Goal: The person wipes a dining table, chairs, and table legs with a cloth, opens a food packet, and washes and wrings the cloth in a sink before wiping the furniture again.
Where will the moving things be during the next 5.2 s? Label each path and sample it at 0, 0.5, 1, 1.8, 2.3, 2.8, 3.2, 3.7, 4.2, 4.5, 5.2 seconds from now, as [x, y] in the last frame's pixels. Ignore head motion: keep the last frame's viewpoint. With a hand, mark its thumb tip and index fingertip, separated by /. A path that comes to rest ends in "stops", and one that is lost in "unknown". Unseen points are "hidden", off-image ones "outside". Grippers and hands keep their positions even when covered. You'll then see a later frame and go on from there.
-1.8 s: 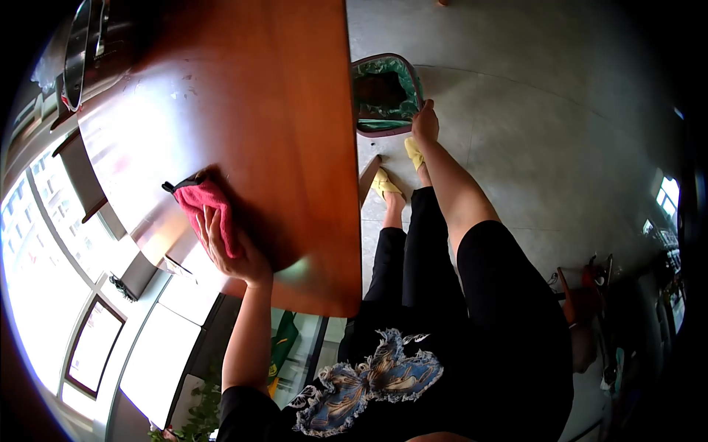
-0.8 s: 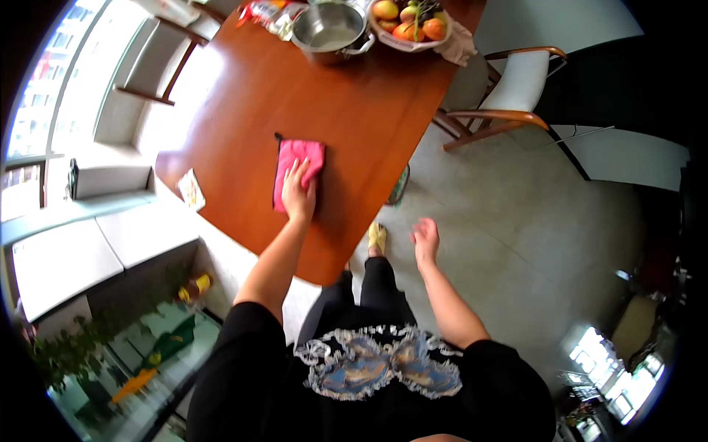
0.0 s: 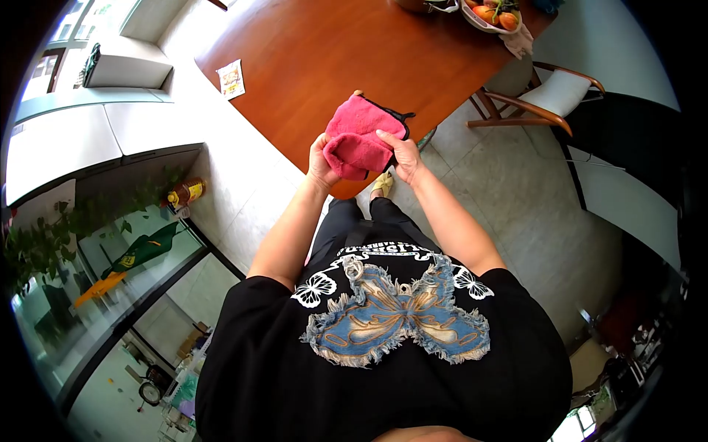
pink cloth with black trim: [363, 137] [356, 148] [326, 128] [333, 122] [318, 118] [323, 120] [328, 121] [309, 99] [309, 112] [301, 110] [317, 105]
left hand: [332, 138]/[344, 131] [333, 144]/[351, 139] [307, 123]/[310, 115] [330, 121]/[335, 105] [322, 121]/[320, 104] [335, 122]/[336, 106] [326, 124]/[328, 109] [300, 99]/[296, 82] [291, 115]/[295, 105] [282, 128]/[282, 118] [290, 103]/[291, 99]
right hand: [378, 132]/[375, 127] [380, 117]/[379, 107] [432, 144]/[443, 139] [399, 220]/[405, 218] [370, 167]/[369, 165] [366, 159]/[366, 158] [402, 148]/[407, 146] [359, 174]/[366, 166] [312, 137]/[330, 125] [301, 133]/[306, 114] [339, 103]/[344, 104]

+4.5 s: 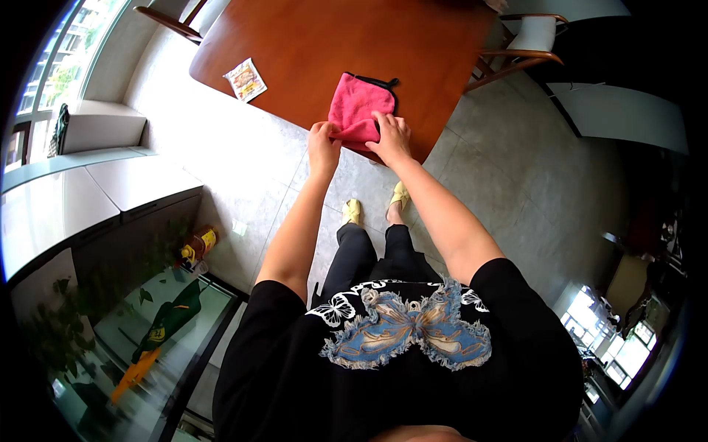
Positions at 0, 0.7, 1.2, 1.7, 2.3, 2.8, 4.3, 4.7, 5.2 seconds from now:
pink cloth with black trim: [362, 108] [396, 95] [380, 85] [390, 94] [402, 83] [425, 17] [299, 94] [293, 87] [257, 69]
small white seasoning sachet: [246, 81] [246, 81] [246, 81] [246, 81] [246, 81] [246, 81] [240, 83] [233, 75] [170, 79]
left hand: [337, 142]/[335, 127] [344, 101]/[343, 94] [344, 119]/[350, 107] [368, 96]/[356, 85] [319, 96]/[309, 79] [320, 96]/[309, 77] [238, 88]/[226, 70] [233, 81]/[229, 77] [170, 84]/[168, 82]
right hand: [368, 144]/[373, 113] [436, 88]/[443, 88] [436, 113]/[437, 107] [443, 123]/[439, 110] [381, 96]/[385, 68] [409, 11]/outside [281, 105]/[287, 78] [277, 105]/[280, 76] [242, 87]/[240, 62]

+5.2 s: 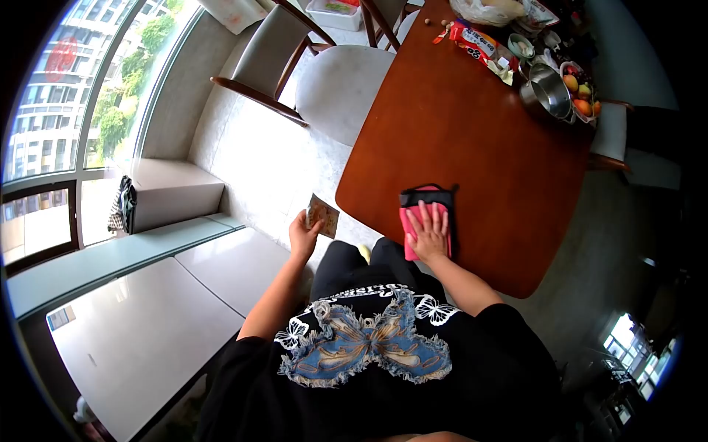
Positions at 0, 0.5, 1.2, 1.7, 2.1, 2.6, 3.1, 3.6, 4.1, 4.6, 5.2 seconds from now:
pink cloth with black trim: [427, 221] [385, 190] [393, 128] [483, 101] [511, 148] [508, 148] [508, 147] [506, 148] [502, 161] [510, 160] [510, 160]
small white seasoning sachet: [322, 217] [295, 160] [307, 133] [379, 113] [436, 114] stops
red and purple snack bag: [480, 48] [480, 48] [480, 48] [480, 48] [480, 48] [480, 48] [501, 53] [511, 54] [526, 96] [476, 161] [458, 157]
left hand: [322, 221]/[317, 217] [288, 163]/[279, 158] [302, 129]/[296, 123] [379, 102]/[383, 87] [454, 76]/[458, 63] [469, 44]/[457, 40] [484, 31]/[480, 36] [509, 44]/[501, 45] [525, 84]/[528, 78] [469, 162]/[487, 142] [466, 103]/[480, 86]
right hand: [409, 236]/[410, 211] [363, 197]/[368, 172] [372, 125]/[388, 104] [469, 88]/[486, 82] [505, 137]/[522, 139] [503, 139]/[519, 140] [503, 138]/[519, 139] [500, 140]/[517, 140] [495, 147]/[516, 149] [496, 170]/[522, 171] [489, 169]/[490, 178]

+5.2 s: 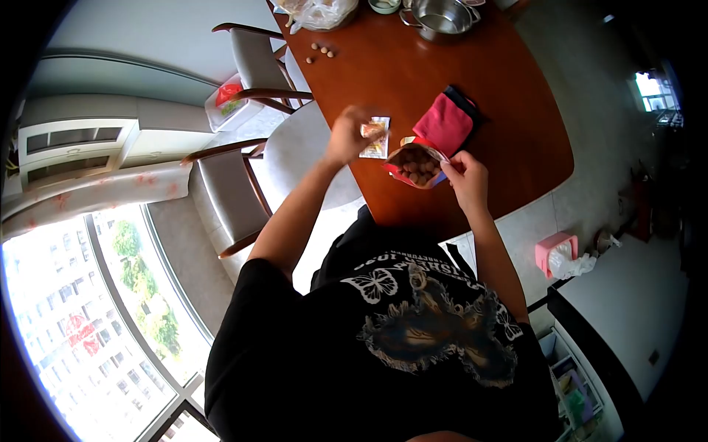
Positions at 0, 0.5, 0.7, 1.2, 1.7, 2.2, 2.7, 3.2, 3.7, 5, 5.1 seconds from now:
red and purple snack bag: [417, 165] [415, 116] [420, 111] [421, 110] [414, 110] [410, 102] [409, 128] [400, 139] [392, 137] [418, 139] [421, 142]
handful of dried longans: [320, 52] [320, 52] [323, 54] [331, 58] [372, 55] hidden hidden hidden hidden hidden hidden
left hand: [386, 136]/[381, 113] [333, 57]/[301, 40] [343, 54]/[320, 35] [337, 50]/[329, 47] [368, 22]/[376, 42] [394, 92]/[400, 77] [380, 102]/[381, 90] [387, 130]/[388, 123] [375, 128]/[374, 117] [392, 140]/[386, 122] [400, 141]/[393, 126]
right hand: [443, 163]/[449, 167] [422, 96]/[427, 103] [422, 87]/[422, 89] [429, 86]/[430, 86] [426, 94]/[430, 100] [432, 95]/[436, 104] [458, 131]/[468, 132] [437, 143]/[442, 115] [389, 127]/[401, 123] [403, 141]/[436, 141] [408, 141]/[443, 145]

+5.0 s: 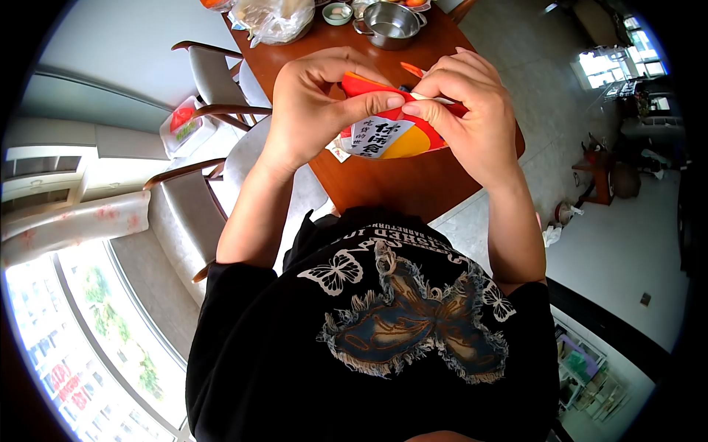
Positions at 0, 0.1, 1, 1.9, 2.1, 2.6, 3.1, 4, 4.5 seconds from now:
red and purple snack bag: [393, 124] [397, 127] [399, 122] [403, 140] [399, 142] [407, 135] [412, 131] [388, 145] [383, 134]
left hand: [394, 106]/[387, 93] [402, 106]/[394, 95] [381, 94]/[372, 87] [393, 125]/[393, 117] [395, 124]/[395, 113] [403, 124]/[394, 115] [403, 126]/[399, 112] [371, 127]/[363, 118] [336, 130]/[327, 121]
right hand: [404, 106]/[431, 103] [408, 105]/[437, 105] [436, 100]/[456, 100] [422, 120]/[436, 121] [419, 126]/[431, 123] [419, 122]/[426, 91] [432, 118]/[444, 113] [428, 122]/[444, 122] [439, 116]/[449, 116]

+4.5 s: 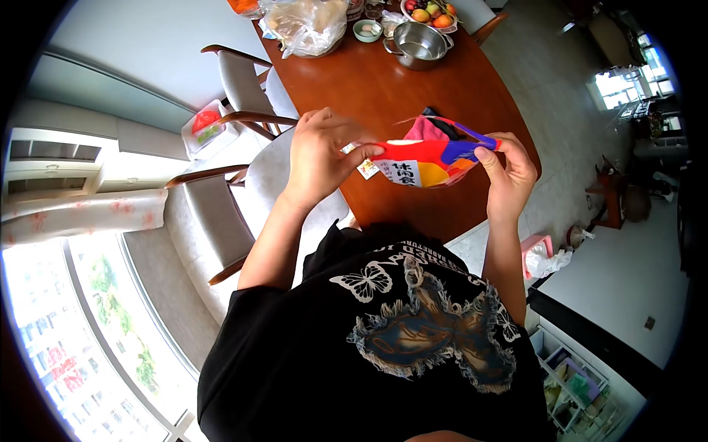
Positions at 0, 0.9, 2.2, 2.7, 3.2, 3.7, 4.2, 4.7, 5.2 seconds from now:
red and purple snack bag: [423, 160] [367, 92] [327, 51] [308, 23] outside outside [360, 6] [357, 5] [353, 8]
left hand: [378, 152]/[371, 142] [348, 89]/[349, 87] [318, 51]/[316, 51] [303, 19]/[301, 19] outside outside outside [360, 13]/[359, 0] [310, 36]/[303, 27]
right hand: [474, 146]/[482, 146] [416, 55]/[414, 48] [396, 106]/[397, 100] [368, 34]/[380, 40] [371, 55]/[380, 54] [377, 66]/[386, 70] [375, 66]/[384, 69] [366, 57]/[379, 56] [364, 70]/[371, 67]

